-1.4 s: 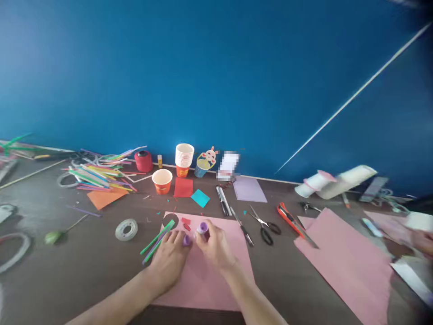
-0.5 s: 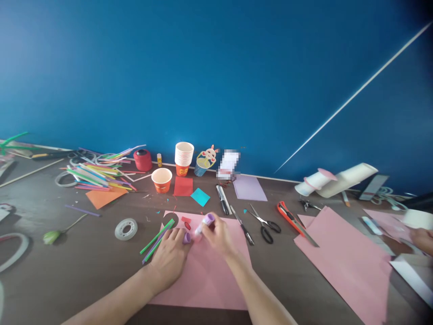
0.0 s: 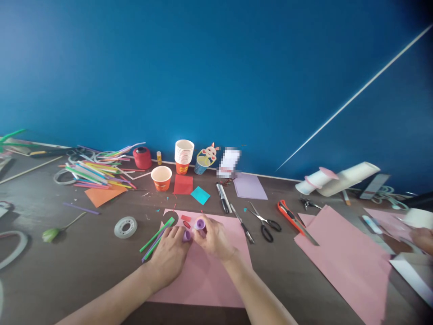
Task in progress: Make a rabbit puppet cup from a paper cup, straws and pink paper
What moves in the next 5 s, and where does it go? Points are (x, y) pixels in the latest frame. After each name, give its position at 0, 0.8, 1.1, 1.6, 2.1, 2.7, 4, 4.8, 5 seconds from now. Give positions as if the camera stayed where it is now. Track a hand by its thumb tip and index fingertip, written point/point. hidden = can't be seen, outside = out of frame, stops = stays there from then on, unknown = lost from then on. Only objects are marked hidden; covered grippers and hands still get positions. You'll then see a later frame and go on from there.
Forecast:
purple and white glue stick: (199, 227) (204, 222) (209, 219) (208, 219) (204, 226) (206, 221) (215, 218) (204, 228) (203, 229)
left hand: (186, 245)/(191, 243) (186, 245)/(193, 241) (186, 246)/(192, 241) (186, 246)/(194, 240) (186, 246)/(194, 241) (186, 246)/(194, 241) (189, 242)/(195, 242) (193, 251)/(201, 250) (195, 252)/(201, 254)
right hand: (197, 230)/(197, 228) (204, 221)/(205, 222) (209, 219)/(208, 219) (208, 219)/(207, 220) (204, 227)/(205, 227) (205, 222)/(206, 222) (219, 213)/(218, 218) (205, 225)/(204, 227) (203, 226)/(203, 226)

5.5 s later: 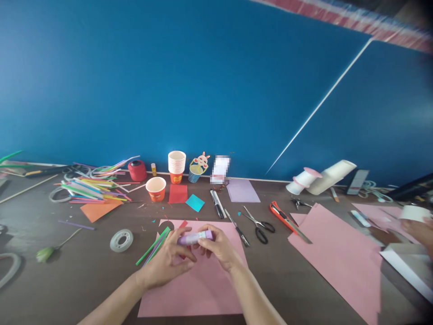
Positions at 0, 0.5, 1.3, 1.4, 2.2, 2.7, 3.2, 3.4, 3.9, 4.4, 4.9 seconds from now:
purple and white glue stick: (198, 237) (223, 220) (220, 222) stops
purple glue stick cap: (182, 241) (217, 212) stops
bunch of green and purple straws: (153, 247) (158, 240) (166, 289) (167, 287) (166, 283) (166, 283) (165, 283) (164, 284) (163, 284) (175, 261) (180, 259)
pink paper rabbit head: (188, 243) (188, 243) (188, 243) (188, 243) (188, 243) (185, 262) (180, 263) (180, 265) (176, 266) (181, 247) (190, 249)
left hand: (192, 262)/(195, 262) (158, 239)/(160, 232) (171, 263)/(175, 263) (171, 261)/(177, 261) (170, 258)/(176, 257) (170, 258)/(175, 257) (168, 260)/(172, 257) (169, 260)/(172, 259) (168, 261)/(172, 260) (181, 261)/(186, 257) (183, 261)/(191, 257)
right hand: (201, 238)/(200, 234) (228, 230)/(226, 223) (206, 252)/(201, 248) (205, 252)/(201, 248) (200, 252)/(197, 247) (199, 253)/(197, 247) (188, 257)/(182, 248) (182, 260)/(177, 251) (187, 264)/(185, 264) (211, 245)/(207, 249) (214, 257)/(209, 261)

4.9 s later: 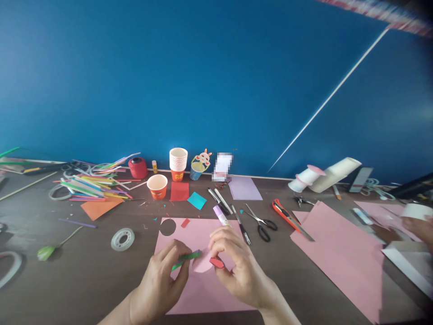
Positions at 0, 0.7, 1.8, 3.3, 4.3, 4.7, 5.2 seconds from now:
bunch of green and purple straws: (184, 259) (188, 266) (189, 248) (198, 228) (196, 228) (198, 230) (201, 233)
pink paper rabbit head: (204, 261) (200, 253) (197, 219) (202, 203) (199, 207) (200, 207) (204, 208)
left hand: (187, 261)/(196, 257) (195, 267)/(199, 265) (195, 222)/(199, 223) (200, 207)/(203, 211) (198, 210)/(199, 212) (198, 211)/(200, 213) (203, 217)/(202, 219)
right hand: (219, 258)/(215, 262) (212, 241)/(206, 242) (199, 225)/(198, 227) (203, 206)/(198, 209) (199, 211)/(199, 214) (200, 211)/(199, 214) (204, 209)/(200, 209)

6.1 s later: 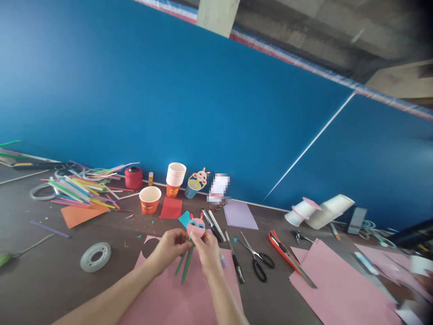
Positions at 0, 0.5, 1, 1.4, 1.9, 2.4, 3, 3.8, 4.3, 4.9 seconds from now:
pink paper rabbit head: (196, 227) (195, 227) (189, 230) (186, 230) (184, 228) (190, 224) (194, 227) stops
left hand: (193, 242)/(190, 243) (189, 232)/(188, 242) (186, 231)/(186, 238) (187, 234)/(187, 237) (186, 232)/(185, 236) (187, 235)/(189, 234) (190, 241)/(192, 233) (192, 239)/(191, 231) (193, 243)/(194, 235) (194, 239)/(193, 236)
right hand: (193, 231)/(189, 232) (192, 231)/(187, 230) (186, 234)/(182, 229) (185, 236)/(181, 230) (183, 238)/(178, 235) (188, 234)/(185, 235) (191, 232)/(188, 237) (192, 231)/(188, 230) (192, 231)/(191, 229) (193, 232)/(190, 227)

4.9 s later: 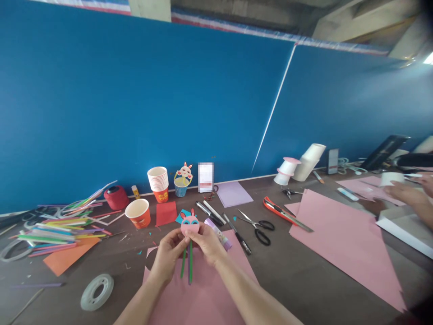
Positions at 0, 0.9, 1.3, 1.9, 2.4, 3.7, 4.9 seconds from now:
bunch of green and purple straws: (187, 260) (187, 262) (185, 261) (188, 256) (192, 257) (187, 274) (187, 274)
pink paper rabbit head: (190, 226) (182, 229) (178, 227) (183, 224) (193, 224) (196, 244) (196, 244)
single orange paper cup: (139, 213) (139, 213) (139, 213) (139, 213) (139, 213) (139, 213) (171, 248)
left hand: (190, 237)/(191, 233) (183, 234)/(186, 230) (179, 232)/(182, 227) (183, 233)/(187, 228) (192, 241)/(192, 239) (137, 238)/(116, 222) (160, 247)/(174, 230)
right hand: (187, 230)/(184, 226) (184, 235)/(182, 238) (181, 240)/(185, 247) (186, 232)/(185, 237) (190, 227)/(189, 231) (208, 282)/(209, 285) (174, 274)/(177, 266)

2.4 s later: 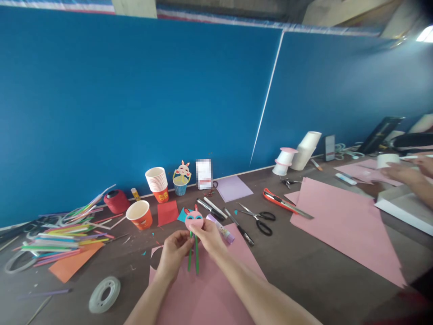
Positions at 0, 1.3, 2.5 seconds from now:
bunch of green and purple straws: (194, 253) (188, 270) (188, 270)
pink paper rabbit head: (194, 221) (198, 241) (198, 241)
single orange paper cup: (140, 214) (140, 214) (173, 246)
left hand: (194, 238)/(194, 236) (140, 239)/(117, 225) (162, 247)/(175, 228)
right hand: (191, 224)/(191, 228) (213, 276)/(214, 279) (178, 271)/(181, 264)

